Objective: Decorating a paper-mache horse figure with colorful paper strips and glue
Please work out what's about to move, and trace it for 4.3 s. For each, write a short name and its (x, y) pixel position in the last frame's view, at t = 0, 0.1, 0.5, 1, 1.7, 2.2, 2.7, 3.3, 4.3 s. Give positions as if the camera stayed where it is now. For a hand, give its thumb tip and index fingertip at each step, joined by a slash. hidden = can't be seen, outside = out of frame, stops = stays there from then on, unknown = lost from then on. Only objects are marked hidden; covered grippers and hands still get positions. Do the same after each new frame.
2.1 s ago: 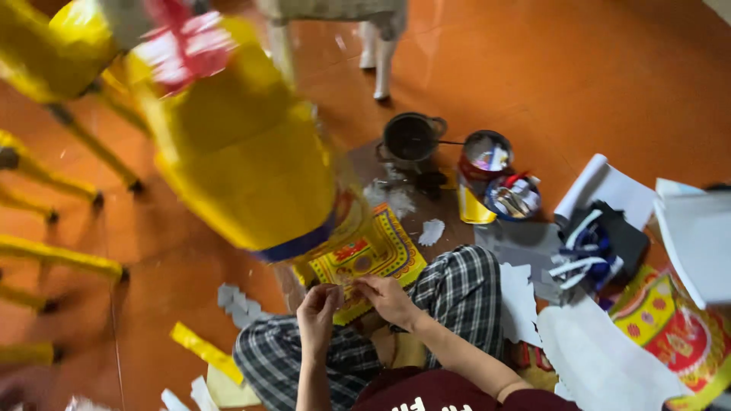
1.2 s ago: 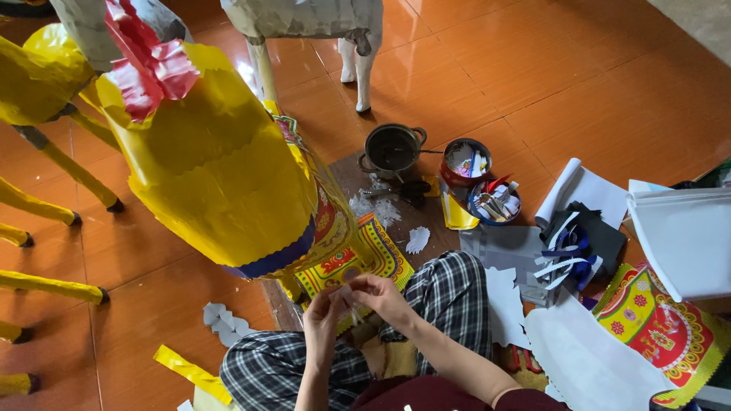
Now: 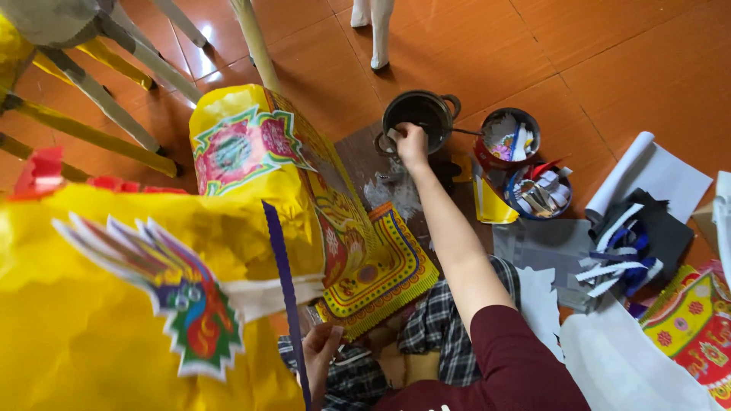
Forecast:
white paper tassel: (340, 354) hidden hidden hidden (354, 382) (359, 379) (357, 385) (293, 360) outside
white paper tassel: (395, 135) (395, 136) (384, 143) (387, 205) (365, 354) (353, 386) (355, 382) (385, 351) outside
left hand: (336, 330)/(339, 326) (337, 334)/(336, 322) (345, 326)/(349, 327) (355, 309)/(359, 305) (360, 364)/(363, 346) (357, 370)/(359, 347) (362, 371)/(363, 346) (289, 374)/(281, 353) outside
right hand: (393, 132)/(396, 127) (396, 135)/(397, 136) (387, 148)/(386, 148) (395, 201)/(384, 197) (375, 343)/(360, 344) (358, 384)/(346, 397) (354, 367)/(354, 370) (383, 337)/(376, 338) outside

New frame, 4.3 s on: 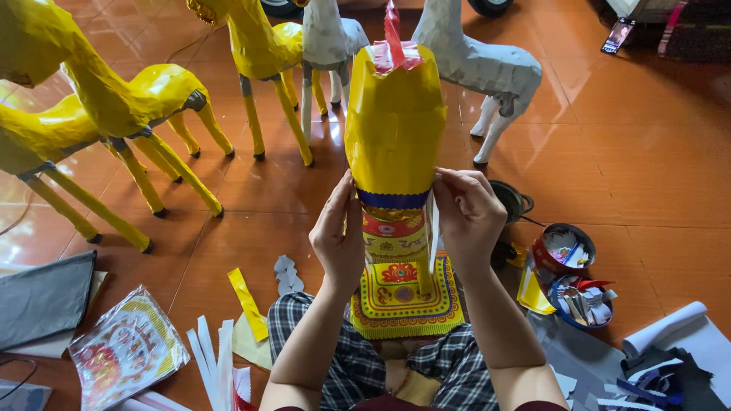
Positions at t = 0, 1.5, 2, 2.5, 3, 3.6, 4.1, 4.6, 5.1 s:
white paper tassel: (348, 208) (361, 236) (355, 240) (357, 238) (361, 245) (360, 271) (360, 271) hidden hidden
white paper tassel: (434, 223) (424, 222) (416, 229) (412, 232) (409, 234) (423, 239) stops
left hand: (357, 199)/(346, 176) (336, 221)/(337, 182) (334, 222)/(337, 184) (337, 228)/(336, 187) (344, 231)/(342, 187) (321, 239)/(316, 212) (333, 286)/(333, 285) (369, 337)/(364, 339) (374, 337)/(374, 331)
right hand: (431, 179)/(437, 172) (432, 195)/(417, 184) (428, 198)/(414, 186) (425, 208)/(415, 201) (427, 202)/(419, 193) (435, 249)/(426, 229) (512, 291)/(507, 298) (509, 301)/(514, 283) (542, 348)/(547, 364)

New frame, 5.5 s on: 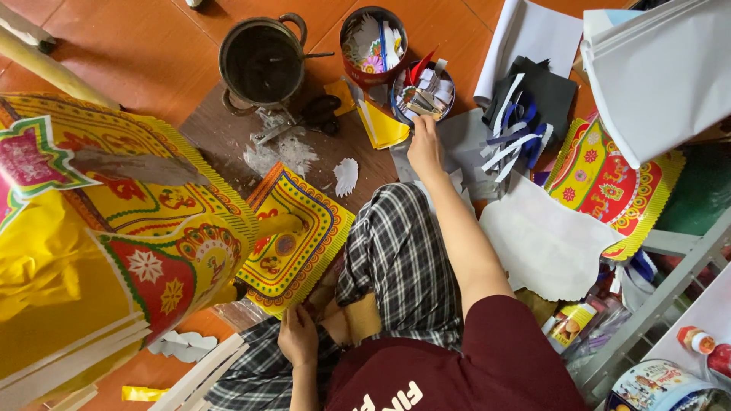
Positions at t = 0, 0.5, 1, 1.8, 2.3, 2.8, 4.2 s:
large white scalloped paper sheet: (543, 240) (543, 240) (569, 221) (617, 220) (590, 192) (494, 232) (485, 261)
grey translucent plastic sleeve: (451, 146) (427, 140) (442, 136) stops
left hand: (300, 308)/(298, 305) (296, 306)/(297, 306) (314, 297)/(309, 294) (311, 296)/(308, 291) (306, 296)/(304, 293) (308, 302)/(304, 297) (312, 292)/(310, 287)
right hand: (415, 138)/(414, 117) (456, 178)/(458, 180) (572, 235)/(599, 219) (642, 229)/(656, 214) (619, 236)/(634, 222) (554, 257)/(554, 254) (416, 272)/(405, 262)

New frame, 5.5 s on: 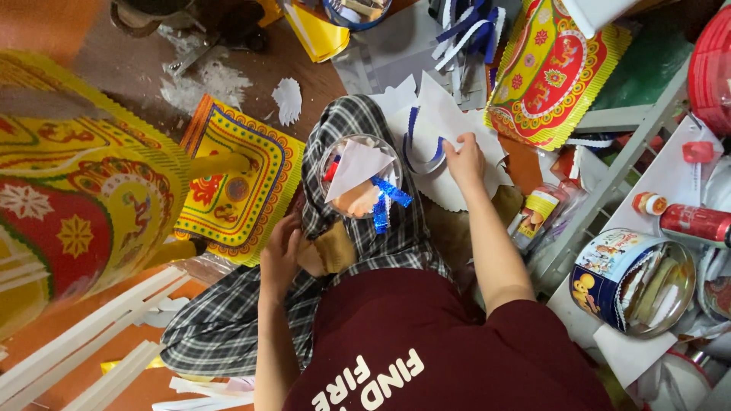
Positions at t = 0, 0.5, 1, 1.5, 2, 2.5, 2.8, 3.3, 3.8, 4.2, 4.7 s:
folded white and red paper: (356, 167) (356, 167) (343, 177) (390, 128) (352, 166) (403, 144) (397, 150) (389, 161) (369, 169) (405, 160) (406, 159)
peach paper flower cutouts: (359, 200) (359, 200) (359, 200) (359, 200) (359, 200) (351, 189) (362, 188) (340, 214) (314, 211) (308, 208) (304, 210)
curled blue and white paper strip: (420, 154) (467, 37) (423, 22) stops
left hand: (297, 230)/(295, 213) (285, 242)/(285, 229) (304, 218)/(302, 198) (319, 209)/(318, 189) (328, 208)/(327, 188) (336, 202)/(328, 178) (356, 190)/(348, 178) (339, 226)/(332, 197) (315, 220)/(296, 195) (310, 219)/(291, 197) (304, 221)/(289, 202)
right hand: (444, 143)/(458, 140) (508, 25)/(513, 21) (346, 189)/(324, 165) (388, 137)/(378, 127) (364, 175)/(354, 166) (399, 152)/(388, 126) (397, 156)/(383, 134) (391, 163)/(373, 141) (370, 155)/(354, 142) (351, 178)/(332, 173) (351, 181)/(338, 182)

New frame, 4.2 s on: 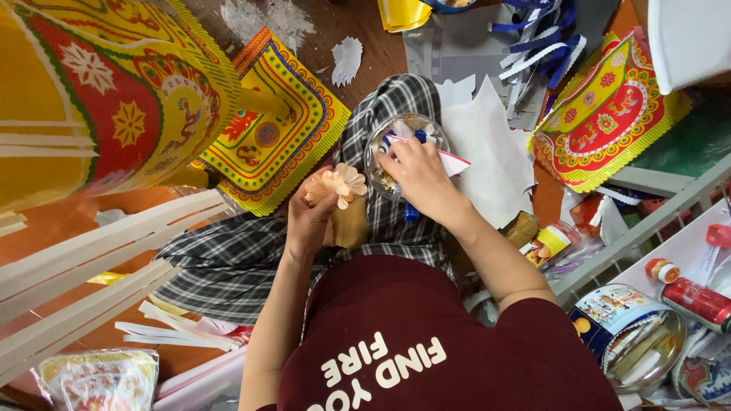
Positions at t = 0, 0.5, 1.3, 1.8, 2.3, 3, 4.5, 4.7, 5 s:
clear round plastic container: (405, 155) (405, 155) (405, 155) (405, 155) (405, 155) (405, 155) outside outside outside
folded white and red paper: (448, 162) (448, 161) (427, 161) (399, 135) (453, 158) hidden hidden hidden hidden
peach paper flower cutouts: (339, 184) (334, 185) (363, 195) (405, 158) (443, 153) hidden outside outside outside
left hand: (341, 196)/(326, 169) (334, 196)/(322, 173) (379, 209)/(368, 173) (366, 193)/(358, 166) (368, 185)/(363, 161) (380, 173)/(374, 165) (302, 206)/(294, 199) (307, 202)/(297, 195) (313, 183)/(308, 182)
right hand: (394, 166)/(376, 156) (392, 168)/(378, 166) (370, 198)/(365, 157) (402, 146)/(402, 143) (386, 157)/(376, 148) (377, 173)/(382, 158) outside outside (312, 158)/(304, 146)

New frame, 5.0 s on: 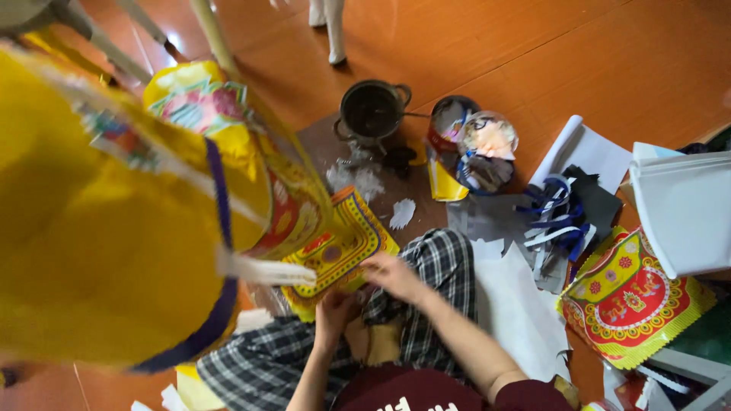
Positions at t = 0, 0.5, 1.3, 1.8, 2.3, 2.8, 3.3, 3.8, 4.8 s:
black and white paper eye: hidden (331, 296) (324, 322) (306, 317) (280, 311) (295, 317) (203, 331) (82, 375) (89, 298)
black and white paper eye: hidden hidden hidden hidden hidden (301, 314) (310, 308) (330, 294) (235, 199)
left hand: (357, 300)/(352, 298) (329, 296)/(329, 292) (322, 320)/(314, 312) (303, 314)/(304, 307) (276, 307)/(273, 308) (297, 315)/(284, 295) (204, 331)/(197, 323) (105, 356)/(70, 361) (90, 288)/(58, 291)
right hand: (365, 277)/(361, 266) (348, 283)/(347, 276) (421, 188)/(421, 187) (414, 190)/(415, 189) (352, 256)/(347, 252) (306, 337)/(302, 336) (332, 355)/(331, 357) (331, 290)/(333, 279) (238, 188)/(257, 176)

